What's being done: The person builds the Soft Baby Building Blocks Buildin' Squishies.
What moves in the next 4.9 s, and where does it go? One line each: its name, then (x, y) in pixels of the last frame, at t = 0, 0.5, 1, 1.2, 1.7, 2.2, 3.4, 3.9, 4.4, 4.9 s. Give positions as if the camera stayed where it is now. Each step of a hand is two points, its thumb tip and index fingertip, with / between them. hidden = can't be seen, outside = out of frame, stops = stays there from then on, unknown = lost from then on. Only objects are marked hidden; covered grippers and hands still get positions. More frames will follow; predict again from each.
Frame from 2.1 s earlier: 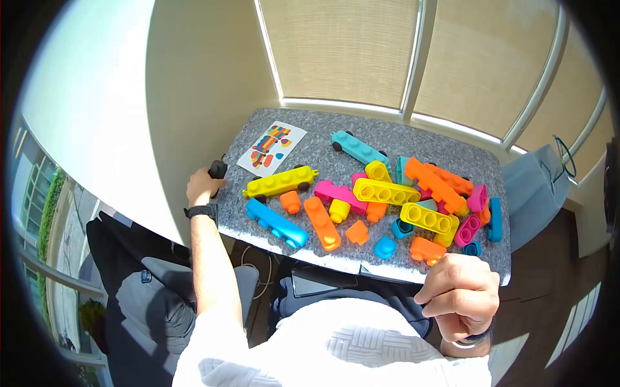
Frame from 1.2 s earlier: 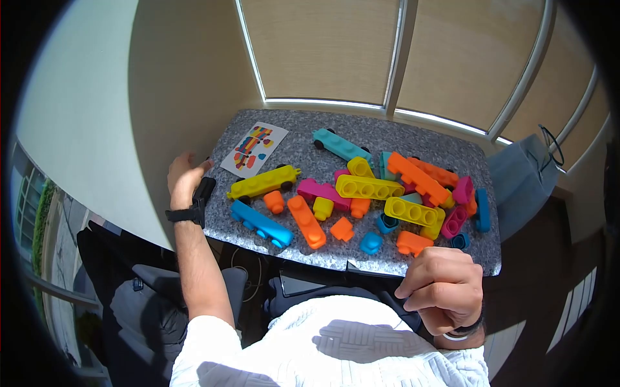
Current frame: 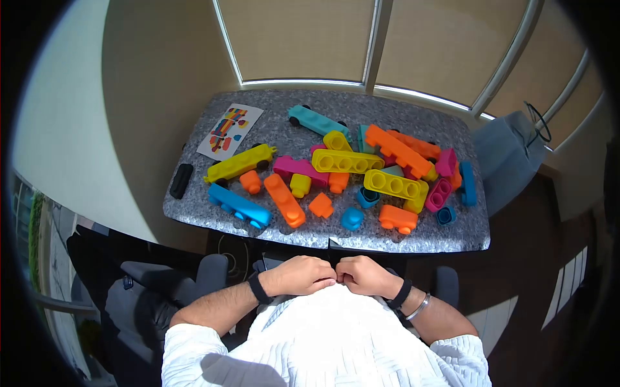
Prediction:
left hand: (332, 282)/(332, 276) (330, 280)/(330, 273) (329, 279)/(330, 272) (329, 279)/(330, 272) (330, 279)/(330, 272) (330, 279)/(330, 272) (329, 279)/(329, 273) (329, 279)/(329, 273) (329, 279)/(329, 273) (322, 272)/(325, 260)

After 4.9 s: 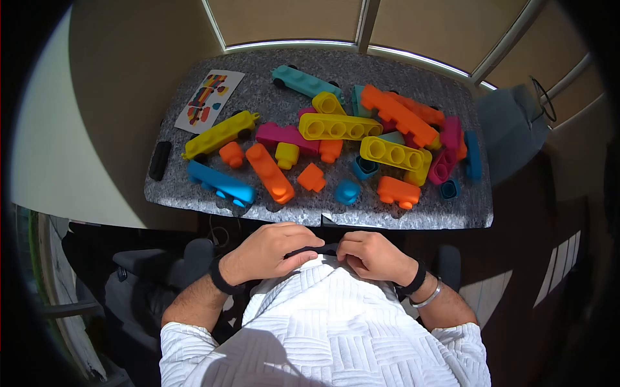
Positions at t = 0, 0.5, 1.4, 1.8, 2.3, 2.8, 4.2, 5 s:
long magenta block: (286, 136) (286, 136) (285, 136) (262, 122) (227, 117) (237, 128) stops
small magenta block: (305, 113) (305, 113) (305, 113) (305, 113) (305, 113) (305, 113) (305, 113) (295, 124)
left hand: (315, 257)/(318, 243) (248, 194)/(244, 176) (268, 147)/(281, 120) (236, 137)/(241, 112) (214, 144)/(213, 104) (217, 147)/(227, 115) (257, 167)/(269, 151) (295, 142)/(315, 116)
right hand: (350, 258)/(343, 255) (440, 206)/(438, 204) (405, 150)/(399, 131) (410, 156)/(410, 141) (398, 163)/(396, 152) (389, 165)/(387, 153) (448, 179)/(452, 163) (454, 169)/(456, 160)

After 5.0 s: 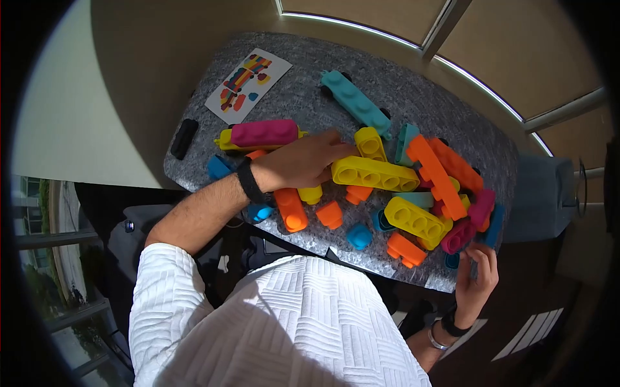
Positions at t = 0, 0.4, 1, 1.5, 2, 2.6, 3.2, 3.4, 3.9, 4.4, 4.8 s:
yellow wheeled base: (254, 148) (254, 148) (254, 148) (263, 146) (275, 148) stops
long magenta block: (264, 133) (264, 133) (264, 133) (273, 133) (282, 133) stops
small magenta block: (331, 156) (324, 161) (209, 135) (226, 131) (239, 136) (247, 135) (234, 137) stops
small yellow block: (310, 193) (310, 193) (310, 193) (310, 193) (310, 193) (310, 193) (318, 190) (315, 182) (253, 123) (248, 126) (250, 131)
left hand: (325, 171)/(354, 151) (317, 169)/(332, 141) (207, 149)/(215, 120) (224, 144)/(233, 113) (238, 149)/(244, 117) (237, 148)/(247, 108) (308, 202)/(325, 189) (302, 199)/(318, 184) (263, 132)/(253, 110) (256, 131)/(244, 116) (253, 139)/(256, 109)
right hand: (464, 253)/(470, 249) (464, 255)/(470, 250) (451, 242)/(455, 237) (435, 248)/(439, 241) (415, 245)/(418, 238) (391, 246)/(393, 240) (393, 249)/(397, 244) (393, 249)/(399, 245) (394, 249)/(398, 244) (394, 249)/(400, 243) (406, 242)/(413, 233)

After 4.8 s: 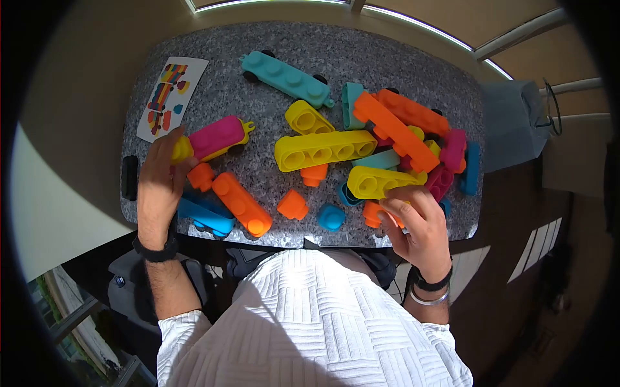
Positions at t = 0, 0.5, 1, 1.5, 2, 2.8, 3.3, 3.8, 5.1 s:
teal two-stud block: (378, 161) (378, 161) (367, 165) (373, 163) (312, 232) (215, 132) (216, 131) (213, 135) (213, 135)
small orange block: (293, 204) (293, 204) (293, 204) (293, 204) (293, 204) (293, 204) (293, 204) (297, 201) (186, 135)
left hand: (187, 156)/(179, 125) (188, 161)/(180, 129) (189, 163)/(186, 131) (192, 167)/(172, 121) (309, 242)/(304, 191) (201, 151)/(197, 122) (205, 152)/(199, 120) (291, 215)/(311, 201) (183, 151)/(171, 122)
right hand: (382, 212)/(385, 202) (400, 172)/(387, 153) (389, 167)/(372, 150) (396, 170)/(384, 158) (342, 245)/(328, 239) (396, 213)/(399, 208) (385, 221)/(391, 214) (391, 223)/(399, 219) (365, 221)/(365, 214)

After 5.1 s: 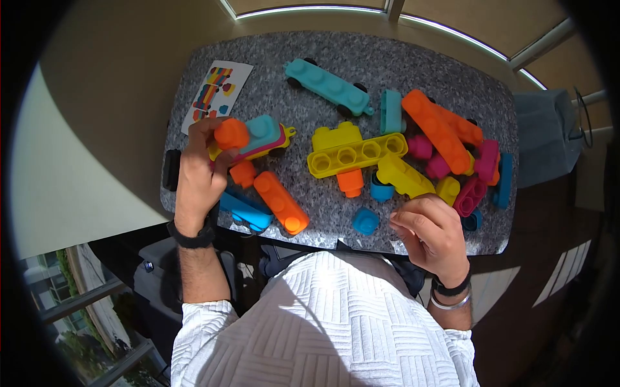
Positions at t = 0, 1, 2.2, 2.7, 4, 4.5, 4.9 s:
yellow wheeled base: (260, 155) (260, 155) (260, 155) (259, 149) hidden (235, 159) (235, 159)
long magenta block: (265, 147) (265, 147) (265, 147) (261, 145) hidden (237, 150) (237, 150)
small magenta block: (205, 160) (205, 160) (205, 160) (191, 168) (196, 169) stops
small yellow block: (215, 151) hidden hidden (191, 156) (202, 157) stops
teal two-stud block: (261, 132) (261, 132) (261, 132) (255, 139) hidden (240, 139) (240, 139)
small orange block: (232, 134) (230, 136) hidden hidden (209, 139) stops
small orange block: (350, 182) (343, 190) (250, 135) (243, 137) (230, 126) stops
teal wheeled base: (328, 86) (328, 86) (328, 86) (328, 86) (356, 69) (364, 299) (375, 270)
left hand: (228, 147)/(218, 120) (229, 153)/(221, 118) (236, 146)/(250, 116) (233, 148)/(244, 120) (340, 83)/(372, 39) (353, 326)/(385, 315) (325, 289)/(349, 267)
right hand: (397, 225)/(397, 217) (357, 194)/(356, 184) (343, 238)/(346, 212) (351, 241)/(353, 223) (429, 238)/(447, 223) (384, 272)/(390, 226) (399, 266)/(391, 248)

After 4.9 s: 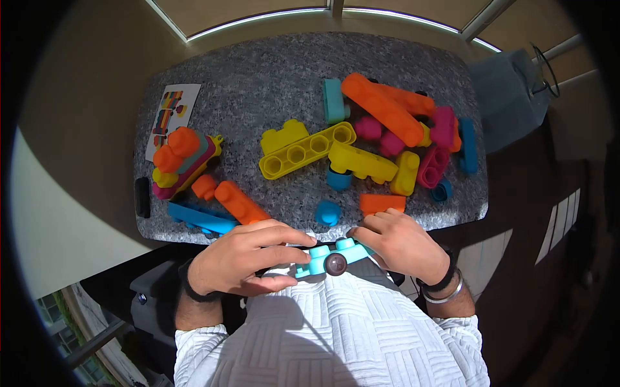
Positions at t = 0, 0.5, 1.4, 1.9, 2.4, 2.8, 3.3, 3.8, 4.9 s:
teal wheeled base: (339, 255) (320, 235) (310, 207) (293, 203) stops
long orange block: (383, 108) (383, 108) (383, 108) (383, 98) (321, 214) (317, 213) (316, 213) (307, 215) (311, 214)
small blue block: (339, 179) (339, 179) (339, 179) (339, 179) (339, 179) (339, 179) (339, 179) (333, 171) (283, 222)
small blue block: (327, 213) (327, 213) (311, 183) stops
yellow three-stud block: (362, 163) (362, 163) (364, 131) stops
orange two-stud block: (382, 204) (382, 204) (351, 162) (329, 173) stops
left hand: (293, 283)/(309, 256) (298, 248)/(307, 227) (280, 228)/(280, 222) (259, 226)/(254, 217) (287, 238)/(285, 197) (282, 230)/(287, 205) (280, 231)/(286, 206) (282, 232)/(277, 204) (274, 236)/(283, 201)
right hand: (371, 250)/(357, 233) (351, 227)/(334, 205) (348, 209)/(342, 184) (406, 128)/(405, 95) (371, 222)/(361, 201) (361, 222)/(354, 203) (357, 191)/(352, 177) (348, 179)/(328, 158) (331, 224)/(326, 210)

